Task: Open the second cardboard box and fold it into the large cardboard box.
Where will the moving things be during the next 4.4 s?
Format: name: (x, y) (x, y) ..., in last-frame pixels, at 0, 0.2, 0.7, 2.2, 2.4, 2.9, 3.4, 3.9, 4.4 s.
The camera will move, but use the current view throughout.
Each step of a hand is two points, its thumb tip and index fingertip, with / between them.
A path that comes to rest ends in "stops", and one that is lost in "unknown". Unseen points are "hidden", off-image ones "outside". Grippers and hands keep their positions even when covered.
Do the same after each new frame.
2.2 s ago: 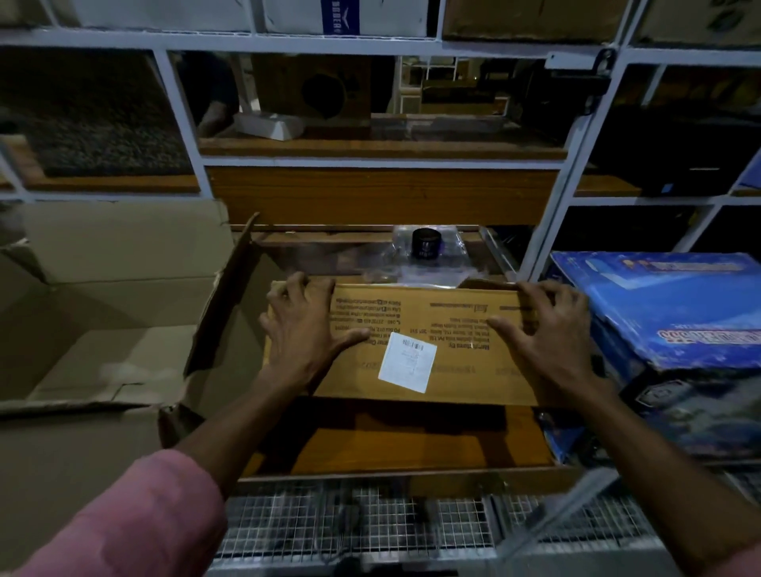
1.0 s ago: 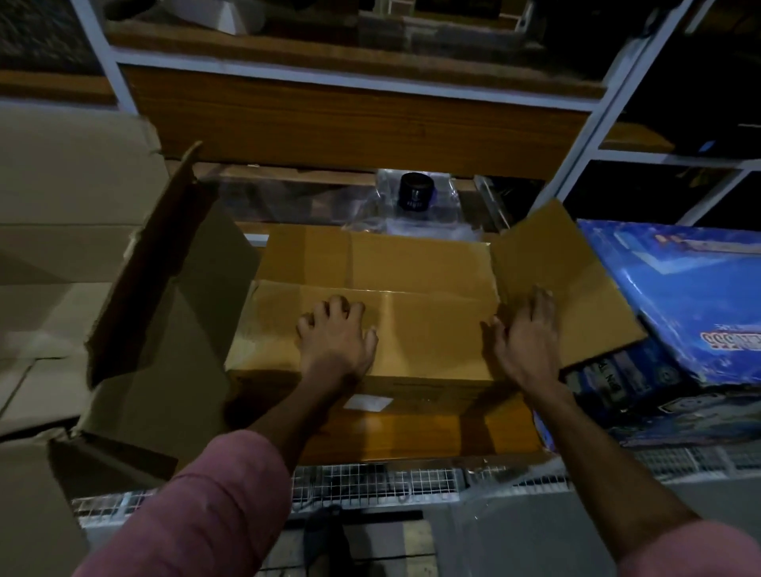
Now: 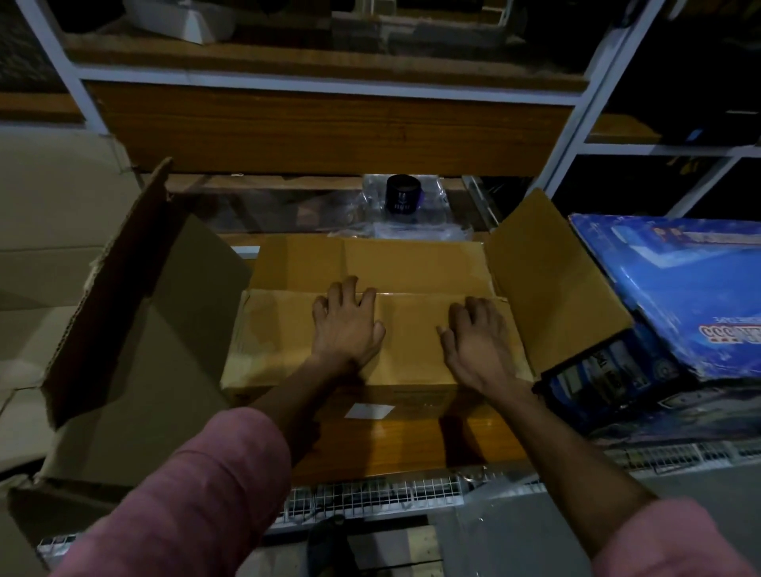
yellow-brown cardboard box: (383, 319) (378, 319) (381, 321) (370, 347) (370, 347) (371, 350) (370, 352) (371, 325) (375, 314)
left hand: (381, 321)/(368, 293) (386, 301)/(370, 288) (402, 308)/(392, 330) (311, 362)/(285, 347) (317, 361)/(291, 346) (311, 380)/(288, 377) (339, 368)/(327, 362) (346, 293)/(327, 248) (349, 246)/(329, 202)
right hand: (445, 328)/(457, 315) (427, 308)/(439, 292) (458, 309)/(458, 313) (381, 364)/(390, 336) (387, 362)/(400, 330) (395, 374)/(405, 353) (386, 362)/(392, 345) (372, 284)/(383, 237) (362, 231)/(378, 201)

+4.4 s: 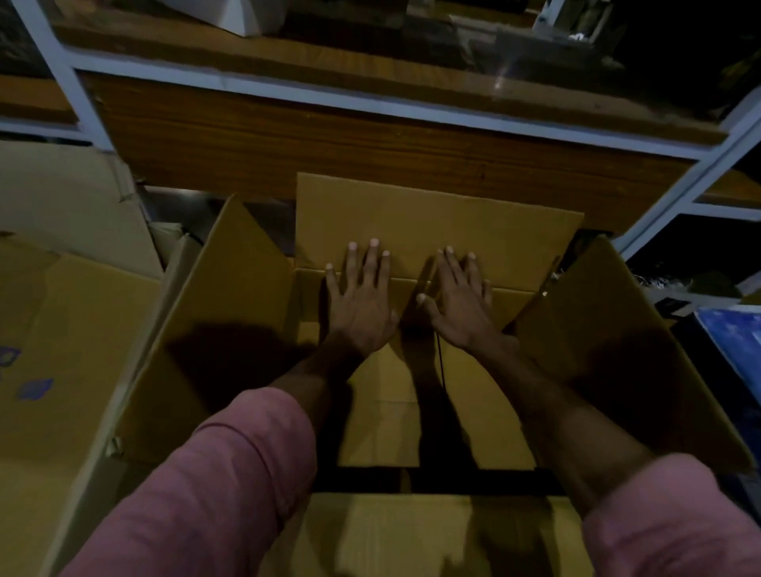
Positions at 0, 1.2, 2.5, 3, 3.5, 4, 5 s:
yellow-brown cardboard box: (416, 381) (405, 406) (426, 428) stops
large grey-brown cardboard box: (48, 381) (48, 381) (48, 381) (48, 381) outside outside outside
left hand: (400, 307)/(381, 250) (487, 481)/(450, 466) outside/(484, 543) outside outside outside outside
right hand: (420, 292)/(441, 254) (513, 455)/(535, 394) outside/(529, 511) outside outside outside outside/(72, 504)

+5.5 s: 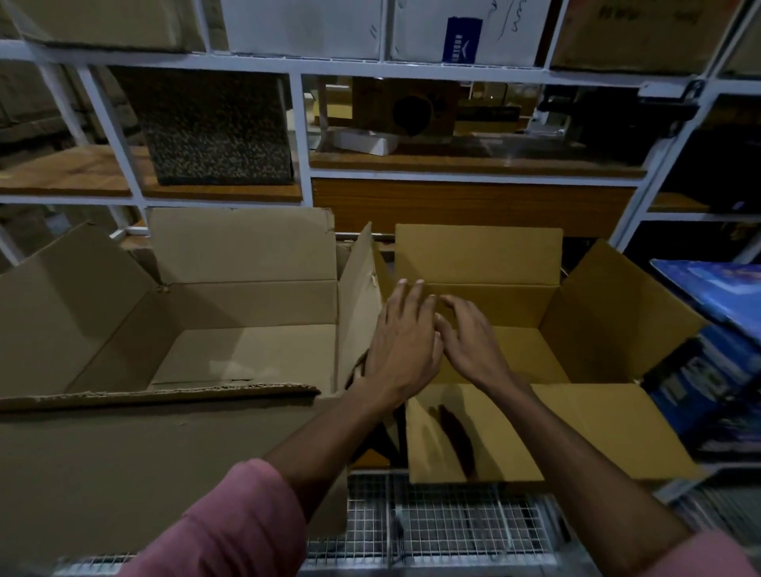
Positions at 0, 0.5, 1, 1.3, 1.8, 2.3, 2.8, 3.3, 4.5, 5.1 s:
yellow-brown cardboard box: (505, 357) (505, 357) (490, 355) (494, 355) (487, 356) (483, 357) (517, 341) (557, 289) (204, 210) (228, 255)
left hand: (439, 329)/(431, 292) (472, 383)/(454, 350) (485, 408)/(448, 379) (481, 404)/(444, 378) (483, 419)/(438, 378) (465, 418)/(437, 388) (486, 396)/(471, 377) (521, 349)/(501, 316) outside (61, 312)/(26, 273)
right hand: (437, 313)/(442, 296) (583, 364)/(580, 349) (632, 411)/(637, 392) (643, 411)/(653, 393) (600, 434)/(609, 382) (587, 423)/(595, 392) (632, 419)/(650, 403) (712, 382)/(744, 356) (271, 289)/(322, 230) (266, 311)/(304, 269)

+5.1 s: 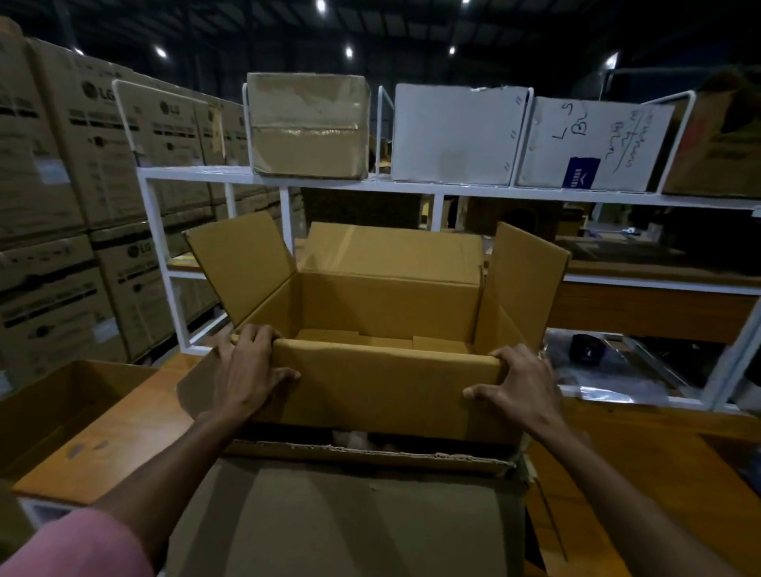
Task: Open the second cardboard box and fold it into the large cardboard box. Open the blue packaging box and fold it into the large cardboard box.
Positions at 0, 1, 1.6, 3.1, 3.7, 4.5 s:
yellow-brown cardboard box: (386, 335) (361, 368) (355, 389) (392, 409) (407, 414) outside
left hand: (300, 374)/(281, 341) (298, 385)/(279, 356) (279, 389)/(267, 394) (409, 472)/(451, 472) (425, 484)/(456, 464) (585, 453)/(573, 397)
right hand: (462, 390)/(488, 356) (440, 401)/(464, 376) (449, 403)/(457, 407) (497, 462)/(518, 461) (469, 452)/(476, 440) (591, 431)/(598, 399)

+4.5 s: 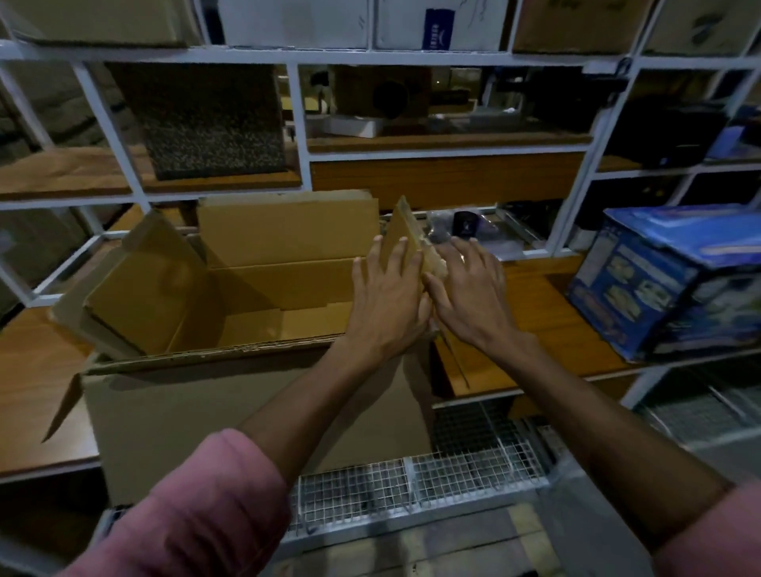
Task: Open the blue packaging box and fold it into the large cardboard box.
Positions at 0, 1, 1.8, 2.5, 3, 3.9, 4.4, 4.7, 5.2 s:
blue printed packaging box: (672, 280) (672, 280) (669, 278) (618, 241) (597, 252) (553, 267) (545, 264) (573, 257) (598, 277)
left hand: (426, 292)/(417, 249) (675, 259)/(664, 234) (680, 257)/(667, 238) (618, 289)/(580, 266) (582, 310)/(555, 285) (610, 247)/(600, 205) (602, 251)/(588, 212) (614, 267)/(585, 228) (602, 256)/(583, 249)
right hand: (429, 273)/(440, 248) (683, 240)/(679, 240) (685, 240)/(673, 238) (654, 264)/(647, 260) (634, 259)/(632, 247) (649, 238)/(690, 212) (678, 216)/(682, 198) (684, 186)/(684, 165) (599, 249)/(586, 246)

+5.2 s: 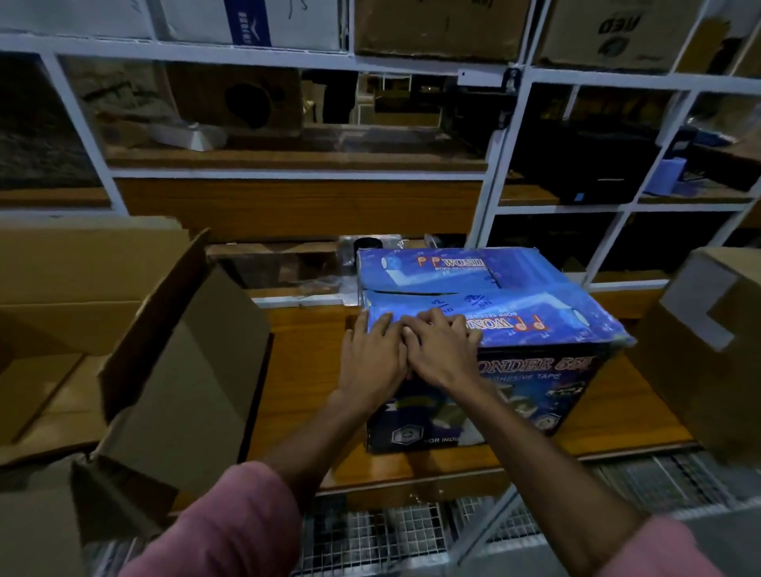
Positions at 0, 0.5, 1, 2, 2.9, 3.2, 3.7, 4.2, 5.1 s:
blue printed packaging box: (476, 339) (445, 343) (422, 331) (416, 338) (417, 342) (406, 339) (412, 335) (426, 344) (411, 325)
left hand: (405, 337)/(399, 320) (371, 330)/(356, 313) (369, 316)/(353, 292) (407, 344)/(404, 349) (460, 353)/(448, 318) (507, 353)/(496, 314) (519, 357)/(498, 332) (496, 332)/(469, 347) (394, 267)/(382, 231)
right hand: (405, 326)/(402, 317) (430, 326)/(435, 313) (399, 300)/(414, 287) (434, 354)/(427, 341) (481, 321)/(497, 295) (514, 325)/(520, 319) (533, 323)/(537, 316) (520, 315)/(518, 305) (411, 265)/(416, 237)

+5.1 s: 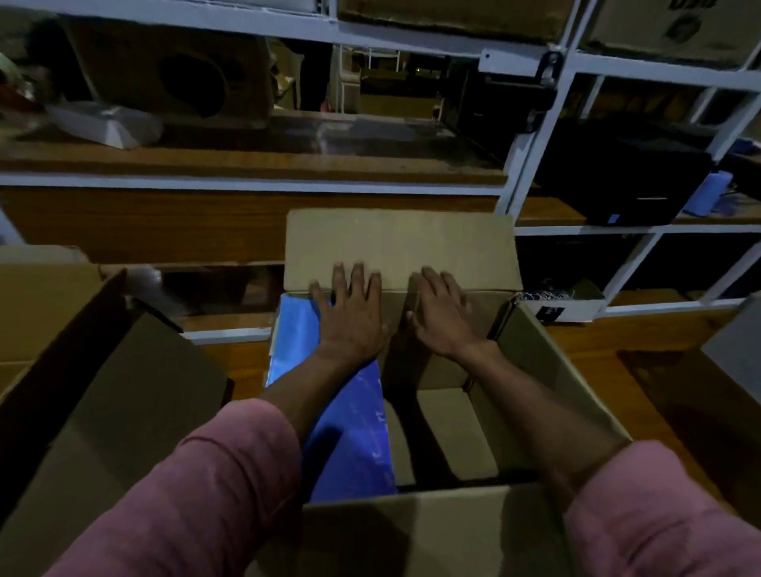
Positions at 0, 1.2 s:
blue printed packaging box: (410, 399) (424, 448)
left hand: (389, 318)/(373, 268) (442, 361)/(428, 342)
right hand: (411, 314)/(417, 276) (389, 417)/(376, 402)

